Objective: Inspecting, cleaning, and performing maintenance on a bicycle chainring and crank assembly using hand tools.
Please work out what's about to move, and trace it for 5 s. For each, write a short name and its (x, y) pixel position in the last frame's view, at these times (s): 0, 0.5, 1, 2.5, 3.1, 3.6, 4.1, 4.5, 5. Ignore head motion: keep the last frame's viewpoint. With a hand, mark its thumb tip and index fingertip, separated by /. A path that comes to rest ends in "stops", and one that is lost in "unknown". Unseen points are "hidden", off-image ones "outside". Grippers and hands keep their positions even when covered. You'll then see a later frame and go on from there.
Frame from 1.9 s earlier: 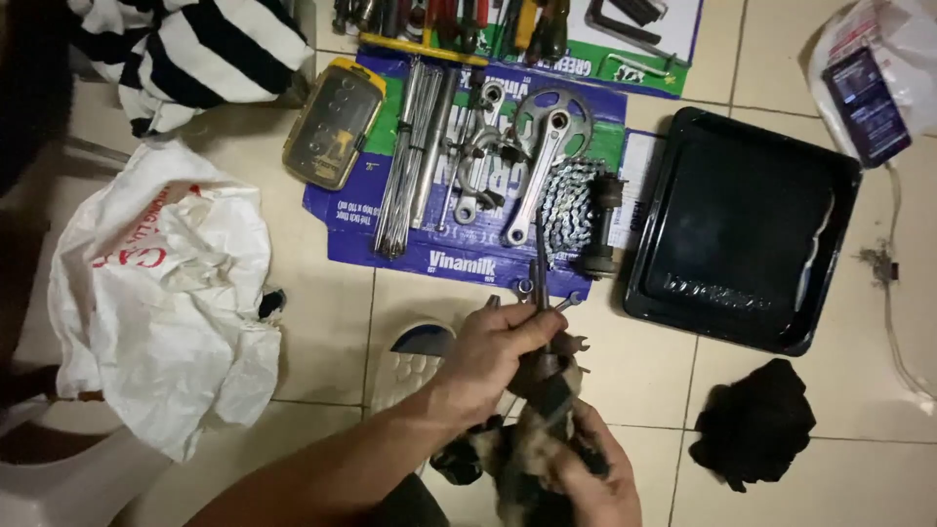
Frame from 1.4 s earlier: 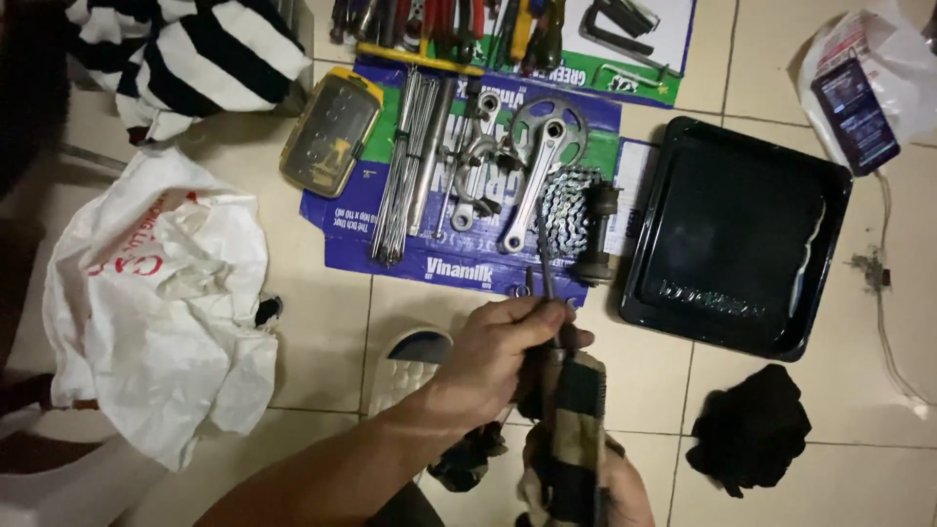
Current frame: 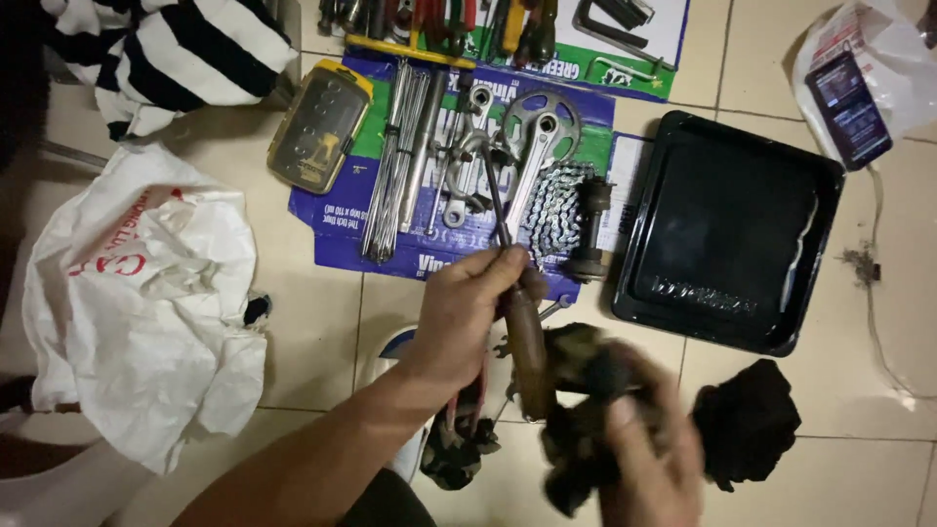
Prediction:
wooden-handled screwdriver: (515, 285) (556, 321) (544, 321) (571, 362) (576, 370) (553, 370) (574, 354) (560, 349) (513, 287)
camouflage rag: (589, 410) (535, 415) (544, 426) (763, 255) (738, 269) (619, 296) (653, 283) (669, 297) (531, 391)
left hand: (516, 258)/(536, 270) (562, 321)/(571, 337) (551, 298)/(567, 312) (574, 410)/(569, 316) (585, 416)/(602, 399) (573, 366)/(581, 369) (570, 385)/(571, 369) (550, 386)/(555, 358) (538, 301)/(542, 296)
right hand: (618, 411)/(613, 347) (543, 405)/(565, 368) (520, 448)/(566, 392) (763, 254)/(766, 236) (752, 263)/(752, 256) (609, 288)/(616, 275) (649, 280)/(657, 258) (671, 299)/(673, 304) (516, 388)/(517, 377)

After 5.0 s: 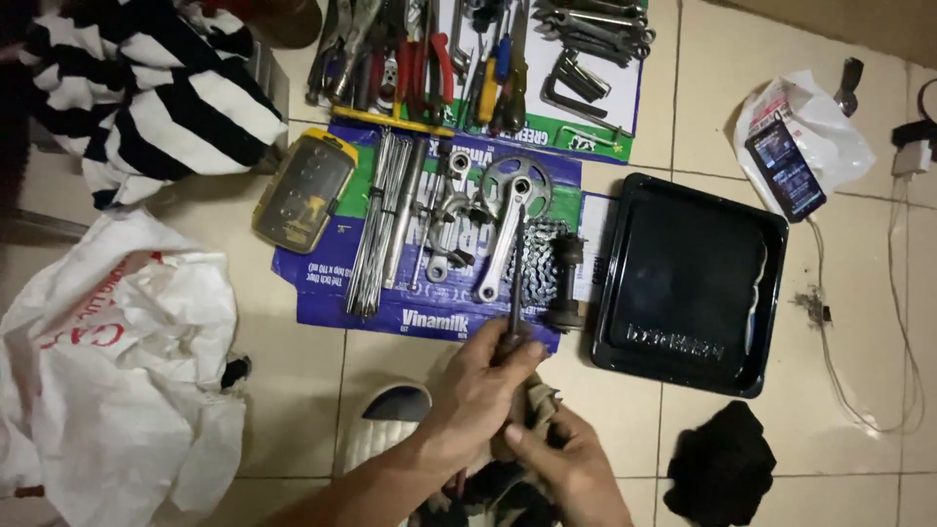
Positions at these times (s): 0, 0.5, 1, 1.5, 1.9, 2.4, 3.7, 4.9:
wooden-handled screwdriver: (511, 340) (570, 112) (545, 69) (528, 107) stops
camouflage rag: (530, 439) (565, 183) (543, 126) (557, 160) (615, 384) (595, 443) (597, 403) (639, 358)
long silver ring wrench: (504, 357) (504, 357) (504, 357) (504, 357) (504, 357) (504, 370) (548, 374) (570, 392)
left hand: (534, 351)/(536, 345) (491, 361)/(492, 364) (479, 373)/(481, 372) (489, 371)/(480, 369) (506, 408)/(479, 407) (516, 417)/(498, 429) (535, 411)/(536, 408) (516, 431)/(525, 413)
right hand: (515, 437)/(515, 426) (561, 152)/(568, 158) (533, 107)/(550, 105) (550, 142)/(564, 138) (616, 376)/(628, 346) (607, 459)/(607, 424) (611, 419)/(601, 387) (644, 389)/(648, 372)

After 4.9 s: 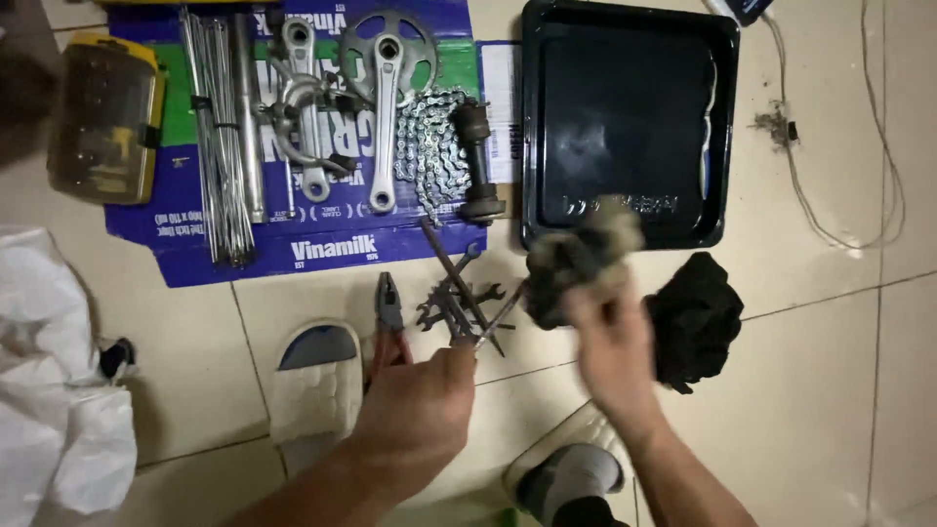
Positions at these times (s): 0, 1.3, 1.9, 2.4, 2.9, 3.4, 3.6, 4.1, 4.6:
camouflage rag: (580, 263) (559, 303) (543, 324) (515, 387) (520, 391) (607, 337) (622, 324) (641, 299) (587, 381)
long silver ring wrench: (490, 328) (508, 354) (497, 373) (496, 362) (495, 369) (469, 336) (490, 314) (553, 366) (485, 358)
left hand: (450, 377)/(456, 355) (501, 357)/(509, 363) (495, 372)/(497, 388) (497, 347)/(501, 346) (485, 357)/(481, 364) (405, 317)/(421, 328) (404, 304)/(422, 304) (512, 430)/(516, 437) (422, 357)/(435, 381)
right hand: (589, 300)/(593, 278) (566, 300)/(556, 300) (561, 311)/(532, 322) (522, 393)/(514, 398) (551, 420)/(531, 401) (615, 373)/(604, 336) (636, 335)/(614, 306) (624, 295)/(642, 261) (568, 387)/(584, 319)

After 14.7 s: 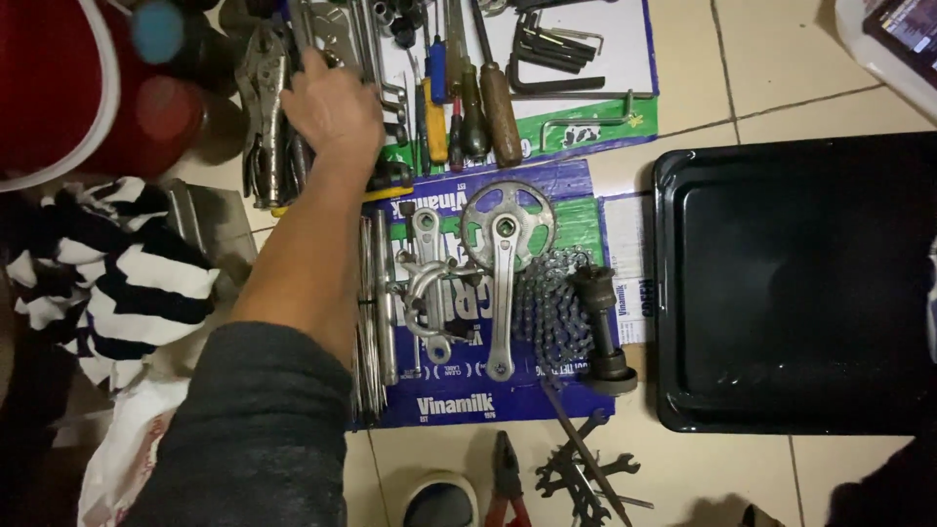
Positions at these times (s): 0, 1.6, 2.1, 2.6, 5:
long dark metal file: (584, 451) (584, 451) (584, 451) (588, 438) (80, 286)
black and white striped cloth: (117, 278) (117, 278) (117, 278) (117, 278) (44, 228)
left hand: (361, 89)/(352, 92) (452, 253)/(437, 225) (587, 507)/(571, 502) (601, 490)/(579, 511) outside/(4, 315)

